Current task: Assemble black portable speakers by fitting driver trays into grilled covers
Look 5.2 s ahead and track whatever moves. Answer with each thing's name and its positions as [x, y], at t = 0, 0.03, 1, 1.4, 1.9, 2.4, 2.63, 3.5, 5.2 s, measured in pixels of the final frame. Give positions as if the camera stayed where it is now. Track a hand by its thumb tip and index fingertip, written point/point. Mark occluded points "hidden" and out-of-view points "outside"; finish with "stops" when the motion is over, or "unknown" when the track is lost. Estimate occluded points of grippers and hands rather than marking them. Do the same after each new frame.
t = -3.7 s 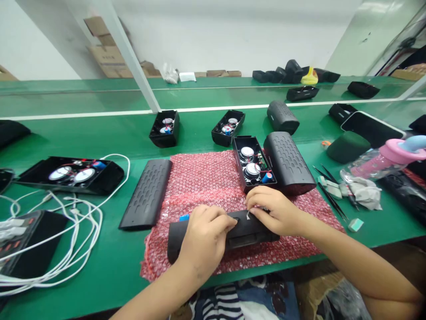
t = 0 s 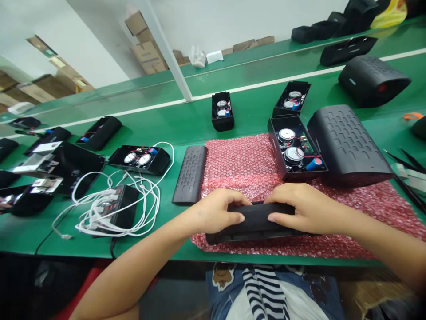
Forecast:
black speaker driver tray: [253, 223] [253, 223] [243, 215] [242, 208] [244, 199] [249, 203] [248, 204] [245, 203] hidden
black grilled speaker cover: [190, 174] [190, 174] [190, 174] [190, 174] [190, 174] [190, 174] [190, 174] [194, 170] [260, 191]
left hand: [240, 218]/[252, 211] [240, 219]/[252, 212] [224, 236]/[228, 227] [237, 226]/[234, 223] [236, 224]/[240, 216] [237, 227]/[241, 222] [235, 228]/[241, 223] [193, 178]/[179, 170] [245, 225]/[258, 180]
right hand: [270, 216]/[267, 210] [270, 216]/[267, 211] [280, 217]/[260, 198] [272, 215]/[257, 188] [252, 225]/[249, 217] [248, 220]/[249, 222] [253, 219]/[247, 224] [235, 222]/[242, 232] unknown

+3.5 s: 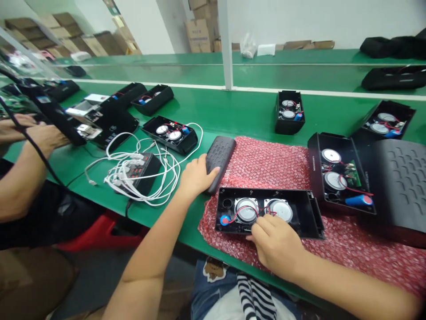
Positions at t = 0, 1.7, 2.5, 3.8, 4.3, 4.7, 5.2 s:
black grilled speaker cover: [219, 160] [288, 207] [278, 207] [273, 195] [269, 187] [267, 192] [272, 198]
left hand: [216, 168]/[205, 155] [262, 237]/[291, 195] [252, 231]/[278, 192] [253, 211]/[267, 175] [258, 193]/[269, 168] [256, 201]/[265, 176] [257, 208]/[276, 174]

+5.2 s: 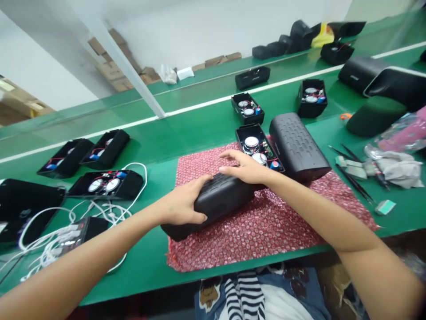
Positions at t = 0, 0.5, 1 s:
black grilled speaker cover: [213, 200] [187, 195] [181, 194]
left hand: [204, 215]/[212, 178] [190, 197]/[182, 177] [186, 190]/[177, 175]
right hand: [221, 171]/[217, 159] [241, 147]/[240, 147] [306, 127]/[312, 129]

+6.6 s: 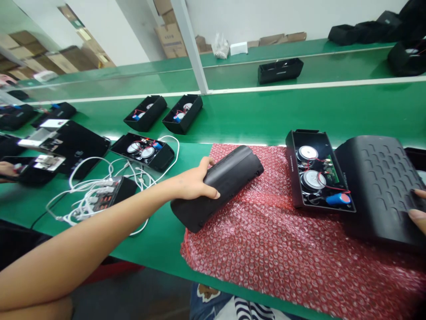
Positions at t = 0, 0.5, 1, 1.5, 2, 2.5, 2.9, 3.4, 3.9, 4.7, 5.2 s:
black speaker driver tray: hidden hidden hidden hidden hidden hidden [215, 224] [225, 227] hidden hidden hidden
black grilled speaker cover: [218, 185] [220, 187] [232, 192] [217, 194] [216, 192] [214, 189] [225, 191] [225, 193] [228, 201] [229, 203] [237, 201]
left hand: [220, 194]/[215, 167] [222, 198]/[216, 166] [236, 217]/[229, 176] [227, 185]/[224, 159] [223, 182]/[225, 160] [221, 182]/[225, 160] [226, 209]/[229, 167] [224, 214]/[233, 174] [228, 224]/[236, 180] [231, 225]/[238, 179] [232, 224]/[234, 178]

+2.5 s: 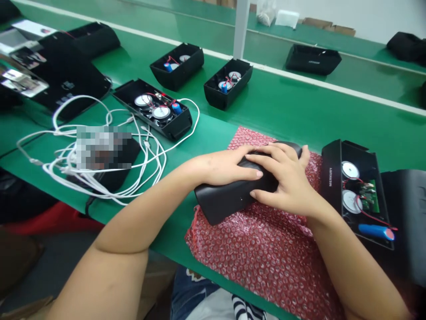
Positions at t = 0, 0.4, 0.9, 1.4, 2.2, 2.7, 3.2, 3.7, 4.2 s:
black speaker driver tray: hidden [239, 222] [247, 227] hidden hidden hidden hidden hidden hidden
black grilled speaker cover: [245, 182] [258, 188] [264, 192] [266, 202] [267, 206] [269, 202] [271, 202] [262, 194] [256, 192]
left hand: [261, 177]/[262, 150] [261, 211]/[267, 160] [268, 221]/[274, 171] [271, 234]/[277, 180] [272, 236]/[279, 179] [258, 227]/[270, 176] [255, 225]/[275, 176] [254, 215]/[264, 163] [260, 203]/[267, 159]
right hand: [250, 188]/[246, 159] [263, 209]/[272, 179] [251, 229]/[262, 219] [249, 232]/[259, 233] [245, 233]/[255, 228] outside/[223, 297] [219, 316]/[220, 312] [235, 311]/[230, 309] [389, 185]/[388, 176]

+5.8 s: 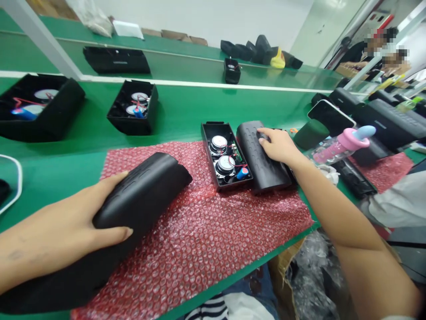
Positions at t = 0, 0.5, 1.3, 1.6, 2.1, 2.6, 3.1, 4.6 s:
black grilled speaker cover: hidden [120, 224] [140, 216] [140, 218] [98, 205] [88, 200] stops
black speaker with grilled cover: [264, 157] [255, 158] [258, 164] stops
right hand: [261, 140]/[258, 130] [250, 147]/[253, 140] [257, 149]/[255, 136] [261, 152]/[254, 135] [262, 157]/[253, 135] [259, 152]/[250, 144] [267, 163]/[255, 142] [265, 163]/[253, 142]

